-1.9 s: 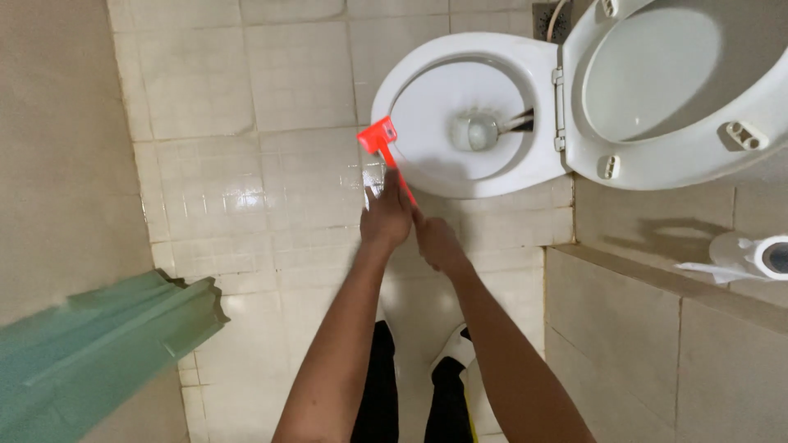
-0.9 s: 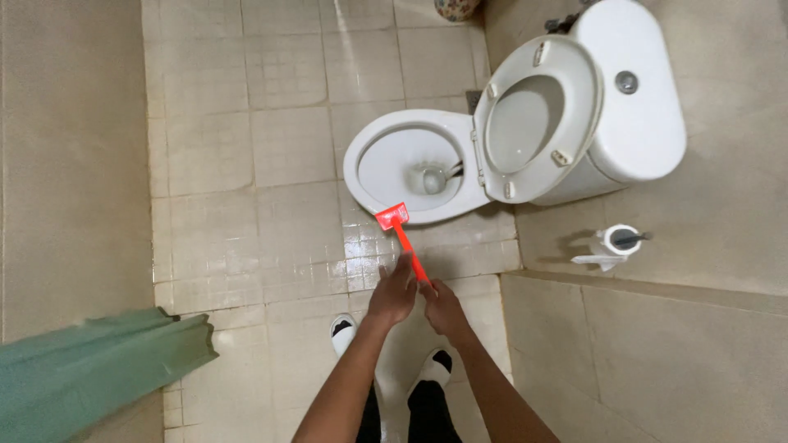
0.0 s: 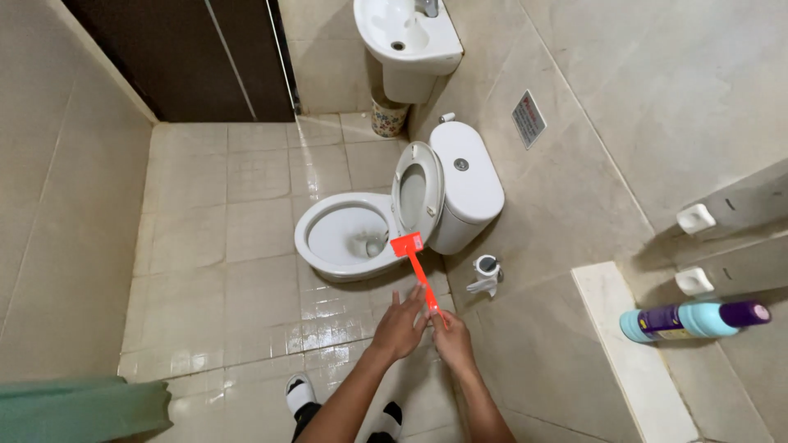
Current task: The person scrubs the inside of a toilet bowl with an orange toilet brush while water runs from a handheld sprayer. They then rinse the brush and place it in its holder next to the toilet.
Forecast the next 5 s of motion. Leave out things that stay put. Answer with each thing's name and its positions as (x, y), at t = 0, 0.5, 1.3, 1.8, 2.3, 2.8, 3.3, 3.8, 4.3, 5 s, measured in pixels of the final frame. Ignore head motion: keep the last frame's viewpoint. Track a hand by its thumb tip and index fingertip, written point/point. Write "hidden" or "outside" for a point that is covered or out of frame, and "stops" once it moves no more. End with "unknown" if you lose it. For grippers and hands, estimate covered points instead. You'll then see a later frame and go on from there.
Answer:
orange toilet brush: (417, 269) (454, 280) (427, 309) (449, 360) outside outside outside outside (485, 432) (484, 363)
left hand: (428, 315)/(422, 286) (452, 320)/(456, 285) (413, 355)/(445, 335) (454, 388)/(476, 365) outside/(513, 428) outside outside outside (470, 421)/(472, 405) (463, 383)/(480, 356)
right hand: (434, 312)/(427, 318) (463, 318)/(465, 312) (432, 347)/(439, 348) (457, 400)/(468, 393) outside outside outside outside (489, 417)/(503, 410) (485, 372)/(492, 369)

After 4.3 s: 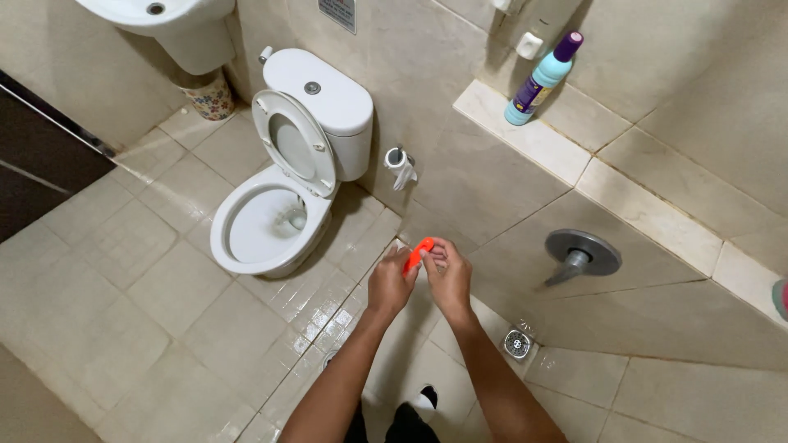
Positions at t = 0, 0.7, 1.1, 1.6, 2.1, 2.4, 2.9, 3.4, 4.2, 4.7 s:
orange toilet brush: (415, 257) (404, 240) (398, 245) (395, 248) (397, 245) (400, 242) (407, 236) (388, 247) stops
left hand: (416, 266)/(410, 255) (407, 253)/(405, 225) (402, 260)/(399, 235) (397, 260)/(396, 242) (404, 258)/(399, 239) (406, 248)/(405, 233) (413, 247)/(415, 230) (403, 258)/(403, 236) (355, 248)/(355, 217) (287, 221)/(273, 176)
right hand: (424, 251)/(429, 239) (417, 233)/(420, 227) (407, 240)/(409, 235) (400, 244)/(404, 240) (405, 246)/(409, 236) (405, 245)/(411, 234) (409, 245)/(416, 234) (401, 258)/(412, 243) (385, 249)/(393, 223) (357, 219)/(364, 180)

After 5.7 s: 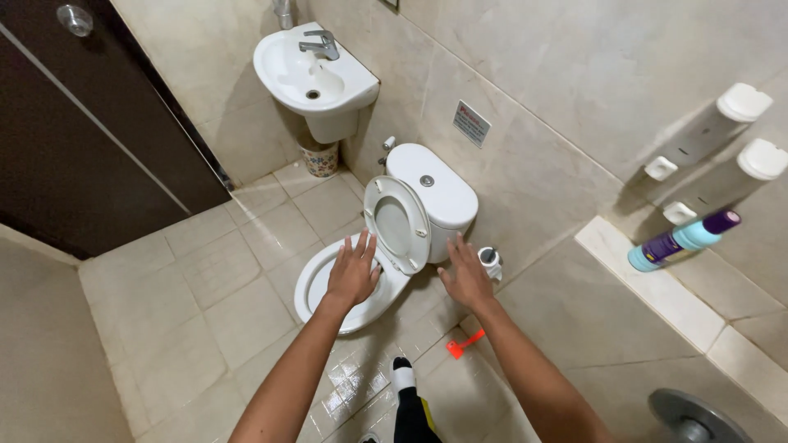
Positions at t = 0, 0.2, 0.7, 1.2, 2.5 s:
white toilet seat: (395, 225) (395, 225) (395, 225) (395, 225) (373, 245)
left hand: (377, 270)/(371, 234) (394, 252)/(388, 218) (418, 222)/(414, 192) (417, 217)/(414, 198) (375, 254)/(379, 225)
right hand: (440, 271)/(450, 237) (442, 254)/(449, 224) (436, 222)/(437, 197) (426, 212)/(421, 196) (390, 242)/(386, 227)

